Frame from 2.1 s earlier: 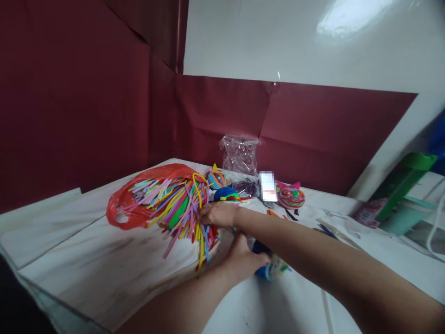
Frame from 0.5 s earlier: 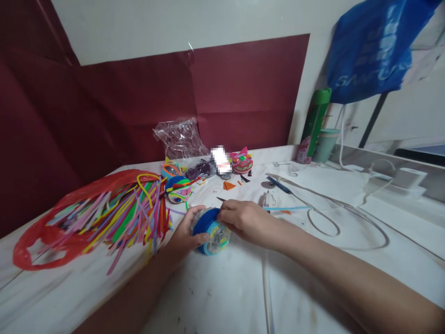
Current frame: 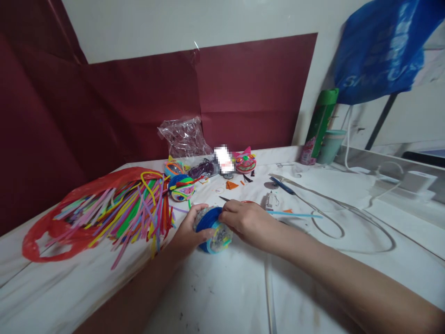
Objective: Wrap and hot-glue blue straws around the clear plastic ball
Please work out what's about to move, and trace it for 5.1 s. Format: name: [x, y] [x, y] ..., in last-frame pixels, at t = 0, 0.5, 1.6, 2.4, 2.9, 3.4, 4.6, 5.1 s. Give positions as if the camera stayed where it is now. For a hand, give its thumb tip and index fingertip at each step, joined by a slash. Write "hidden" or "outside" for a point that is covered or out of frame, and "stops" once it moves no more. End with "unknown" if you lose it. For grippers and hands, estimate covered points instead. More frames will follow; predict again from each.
clear plastic ball wrapped in blue: [213, 231] [210, 232] [211, 231] [208, 228] [210, 227] [211, 228] [206, 224] [208, 225]
light blue straw: [282, 213] [273, 206] [278, 223] [275, 221] [276, 222] [275, 223] stops
left hand: [214, 230]/[207, 208] [209, 229]/[204, 209] [212, 228]/[206, 209] [207, 226]/[201, 207] [212, 230]/[204, 207] [206, 220]/[204, 209] [206, 225]/[198, 203] [210, 230]/[202, 206]

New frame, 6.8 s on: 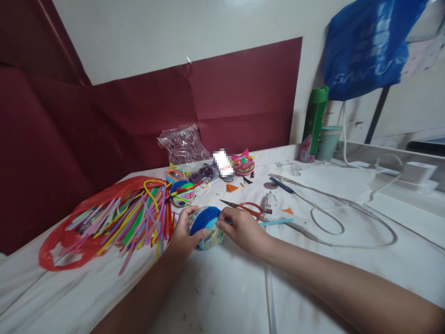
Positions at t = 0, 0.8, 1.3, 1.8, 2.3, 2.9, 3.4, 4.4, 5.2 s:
clear plastic ball wrapped in blue: [206, 228] [205, 227] [207, 229] [205, 227] [207, 229] [206, 229] [205, 230] [200, 225] [194, 219]
light blue straw: [264, 224] [265, 226] [266, 227] [264, 226] [264, 227] [264, 230] [260, 228] [216, 191] [197, 181]
left hand: [205, 229]/[197, 209] [205, 228]/[196, 209] [207, 231]/[199, 211] [206, 229]/[197, 209] [208, 232]/[199, 211] [207, 231]/[199, 210] [208, 230]/[198, 210] [197, 218]/[190, 208] [184, 211]/[184, 207]
right hand: [220, 224]/[220, 228] [220, 224]/[220, 227] [221, 225]/[221, 228] [220, 225]/[220, 228] [220, 227]/[220, 229] [219, 227]/[221, 229] [219, 231]/[219, 231] [224, 210]/[218, 206] [271, 215]/[277, 216]

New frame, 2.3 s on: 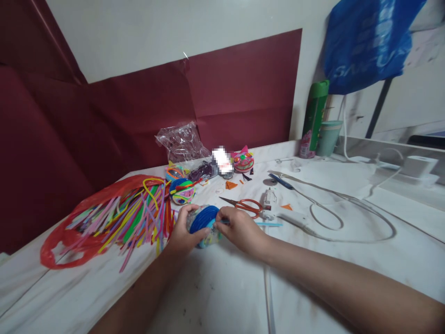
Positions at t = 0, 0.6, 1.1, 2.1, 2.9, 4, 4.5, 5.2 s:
clear plastic ball wrapped in blue: [206, 226] [204, 226] [204, 228] [199, 222] [193, 217] [204, 219] [208, 222] [208, 222]
light blue straw: [262, 224] [262, 227] [258, 225] [215, 188] [195, 179] [212, 189] [224, 188] [226, 187]
white hot glue gun: [269, 201] [269, 201] [269, 201] [269, 201] [268, 203] [251, 217] [245, 227] [246, 221]
left hand: [207, 229]/[198, 208] [206, 229]/[198, 208] [206, 227]/[197, 208] [195, 216]/[188, 206] [183, 208]/[183, 205] [198, 216]/[190, 205] [203, 219]/[195, 207] [204, 221]/[196, 208]
right hand: [219, 225]/[218, 226] [218, 224]/[219, 226] [218, 228]/[217, 228] [222, 207]/[216, 203] [270, 212]/[276, 212] [253, 231]/[246, 233] [251, 239]/[247, 247] [252, 236]/[251, 247]

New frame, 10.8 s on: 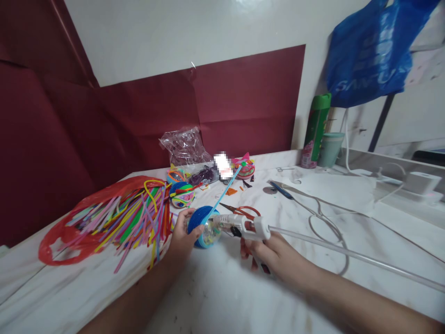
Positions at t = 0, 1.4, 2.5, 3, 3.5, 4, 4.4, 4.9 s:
clear plastic ball wrapped in blue: [204, 227] [205, 226] [204, 232] [207, 233] [209, 233] [207, 235] stops
light blue straw: [222, 195] [222, 193] [244, 194] [235, 231] [236, 232] [229, 231] [224, 227] [224, 231]
white hot glue gun: [245, 227] [243, 228] [274, 210] stops
left hand: [201, 224]/[195, 211] [201, 224]/[194, 211] [203, 232]/[196, 213] [207, 234]/[200, 213] [209, 235]/[202, 213] stops
right hand: [248, 241]/[245, 257] [248, 241]/[246, 258] [225, 226]/[219, 220] [223, 229]/[223, 231] [224, 230]/[224, 233] [222, 233]/[223, 233] [225, 231]/[226, 233] [224, 234]/[223, 236]

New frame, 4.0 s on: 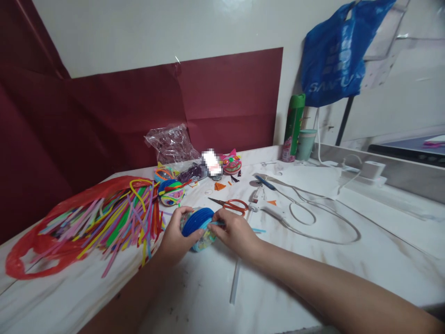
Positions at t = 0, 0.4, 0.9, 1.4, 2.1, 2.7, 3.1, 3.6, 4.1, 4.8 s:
clear plastic ball wrapped in blue: [199, 229] [200, 227] [200, 230] [199, 228] [201, 228] [201, 229] [201, 229] [202, 232] [201, 231] [189, 219]
light blue straw: [220, 224] [214, 220] [214, 223] [214, 220] [215, 222] [213, 222] [213, 223] [220, 227] [219, 224] [190, 185]
left hand: [201, 229]/[192, 210] [201, 230]/[193, 209] [203, 229]/[194, 211] [200, 229]/[192, 208] [204, 231]/[195, 209] [203, 230]/[195, 209] [203, 230]/[195, 209] [205, 231]/[197, 211] [202, 230]/[195, 210] [179, 210]/[178, 204]
right hand: [213, 226]/[214, 226] [216, 223]/[216, 225] [215, 227]/[214, 228] [216, 225]/[216, 228] [216, 228]/[219, 230] [218, 226]/[219, 228] [218, 226]/[218, 228] [216, 229]/[216, 231] [215, 227]/[214, 225] [243, 188]/[240, 186]

